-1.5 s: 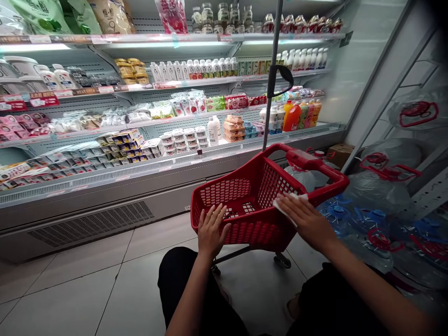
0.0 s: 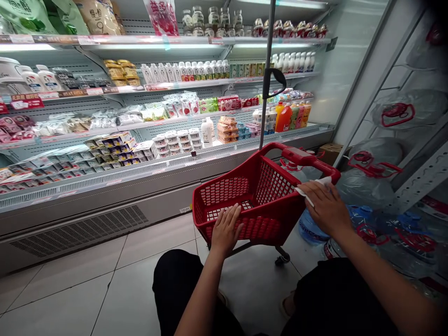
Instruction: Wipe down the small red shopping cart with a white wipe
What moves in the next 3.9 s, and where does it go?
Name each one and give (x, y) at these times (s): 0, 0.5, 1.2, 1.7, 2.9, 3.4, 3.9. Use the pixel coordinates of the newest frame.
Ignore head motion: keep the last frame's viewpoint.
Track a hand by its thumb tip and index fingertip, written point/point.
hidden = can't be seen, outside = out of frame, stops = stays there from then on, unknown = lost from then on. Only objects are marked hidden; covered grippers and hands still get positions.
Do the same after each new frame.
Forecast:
small red shopping cart: (256, 201) (252, 199) (251, 201) (248, 198) (241, 191) (253, 191) (261, 192)
white wipe: (312, 189) (314, 200) (286, 205) (295, 188) (254, 197) (263, 206) (280, 227)
left hand: (241, 224)/(242, 206) (241, 208)/(237, 195) (272, 219)/(273, 202) (243, 223)/(244, 209) (228, 228)/(228, 209) (239, 231)/(237, 207) (265, 236)/(260, 210)
right hand: (308, 199)/(298, 184) (312, 216)/(301, 195) (277, 215)/(272, 197) (291, 205)/(288, 187) (255, 208)/(248, 194) (268, 214)/(260, 199) (286, 246)/(279, 226)

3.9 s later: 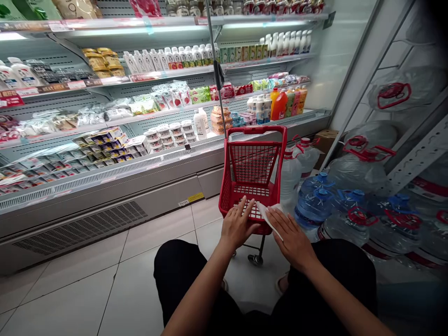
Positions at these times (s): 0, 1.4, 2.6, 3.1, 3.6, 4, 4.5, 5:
small red shopping cart: (252, 181) (258, 182) (254, 187) (243, 191) (237, 187) (238, 189) (240, 186) (240, 184)
white wipe: (270, 214) (290, 218) (286, 221) (269, 232) (267, 223) (287, 213) (274, 200) (278, 195)
left hand: (256, 223)/(251, 199) (253, 224)/(252, 203) (256, 232)/(251, 208) (253, 241)/(244, 208) (258, 230)/(263, 204) (232, 211)/(238, 190) (238, 212)/(247, 190) (234, 200)/(237, 184)
right hand: (275, 231)/(268, 213) (290, 237)/(284, 215) (280, 237)/(276, 216) (271, 251)/(261, 229) (266, 236)/(261, 216) (284, 226)/(283, 207) (268, 211)/(265, 192) (268, 204)/(268, 186)

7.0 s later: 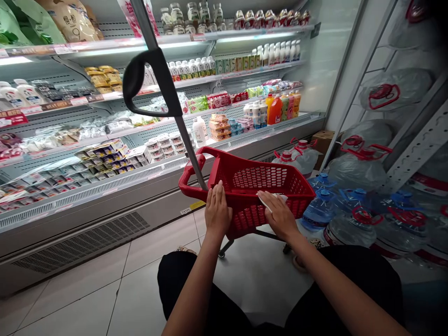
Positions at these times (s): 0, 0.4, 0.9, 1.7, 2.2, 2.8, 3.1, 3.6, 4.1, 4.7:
small red shopping cart: (247, 192) (249, 191) (247, 189) (238, 190) (238, 188) (240, 187) (241, 186) (241, 185) (239, 188) (240, 192)
white wipe: (271, 199) (243, 197) (275, 200) (279, 205) (287, 215) (276, 216) (272, 216) (261, 223) (274, 220) (243, 226)
left hand: (225, 208)/(225, 185) (230, 203)/(232, 184) (241, 205)/(241, 187) (254, 214)/(256, 192) (252, 202)/(245, 188) (263, 217)/(248, 201) (264, 223)/(250, 201) (259, 222)/(247, 202) (244, 219)/(237, 204) (233, 223)/(229, 209)
right hand: (268, 208)/(258, 193) (237, 208)/(229, 189) (267, 209)/(262, 190) (270, 212)/(263, 194) (287, 229)/(279, 209) (276, 231)/(268, 212) (277, 227)/(265, 211) (264, 240)/(251, 223) (277, 230)/(265, 216) (261, 229)/(243, 224)

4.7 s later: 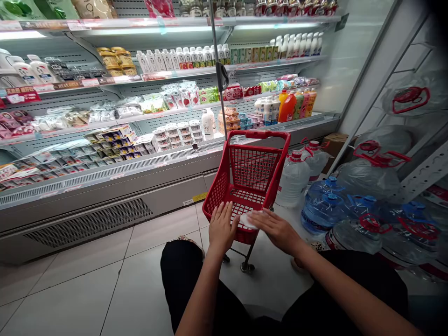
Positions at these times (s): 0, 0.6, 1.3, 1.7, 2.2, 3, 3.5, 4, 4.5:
white wipe: (249, 220) (252, 225) (245, 215) (260, 186) (252, 195) (285, 171) (272, 179) (278, 179) (306, 158)
left hand: (239, 217)/(235, 203) (246, 216)/(234, 197) (244, 211)/(229, 192) (243, 212)/(230, 193) (247, 215)/(235, 195) (240, 214)/(234, 194) (252, 213)/(246, 195) (264, 210)/(256, 192) (261, 219)/(255, 198)
right hand: (267, 225)/(250, 218) (252, 242)/(235, 236) (240, 232)/(230, 217) (265, 191)/(256, 180) (265, 204)/(252, 193) (292, 178)/(283, 166) (282, 188)/(270, 176) (289, 188)/(277, 176) (312, 166)/(305, 153)

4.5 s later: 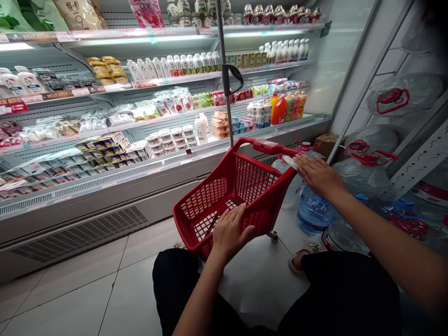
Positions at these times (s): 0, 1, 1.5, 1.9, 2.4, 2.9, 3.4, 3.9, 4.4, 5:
small red shopping cart: (234, 198) (226, 198) (232, 193) (236, 191) (242, 192) (249, 191) stops
white wipe: (294, 161) (273, 171) (266, 181) (270, 175) (263, 186) (248, 216) (270, 198) (263, 215) (276, 230) (294, 223)
left hand: (252, 225)/(246, 204) (262, 202)/(256, 183) (258, 209)/(252, 188) (230, 217)/(227, 199) (241, 230)/(233, 204) (246, 233)/(235, 200) (261, 242)/(243, 207) (236, 241)/(235, 205) (261, 239)/(247, 206) (261, 250)/(265, 212)
right hand: (300, 169)/(293, 157) (268, 185)/(259, 172) (261, 192)/(252, 182) (264, 185)/(255, 175) (261, 197)/(253, 188) (247, 235)/(235, 223) (266, 210)/(255, 200) (265, 232)/(253, 217) (271, 250)/(264, 230) (293, 240)/(287, 220)

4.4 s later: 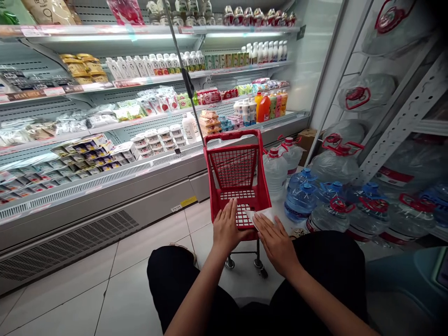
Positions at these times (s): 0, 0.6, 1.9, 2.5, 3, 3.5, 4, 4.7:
small red shopping cart: (238, 185) (237, 186) (220, 191) (223, 195) (233, 192) stops
white wipe: (262, 217) (278, 209) (267, 210) (268, 209) (267, 196) (229, 197) (255, 193) (283, 197)
left hand: (250, 228)/(236, 198) (250, 237)/(252, 202) (252, 220)/(245, 197) (230, 206)/(225, 187) (222, 200)/(221, 180) (219, 196)/(220, 176) (226, 200)/(225, 184) (227, 201)/(223, 180)
right hand: (259, 235)/(251, 218) (278, 224)/(272, 207) (255, 219)/(254, 202) (274, 223)/(264, 205) (272, 207)/(264, 190) (227, 207)/(218, 190) (250, 201)/(246, 187) (281, 201)/(274, 190)

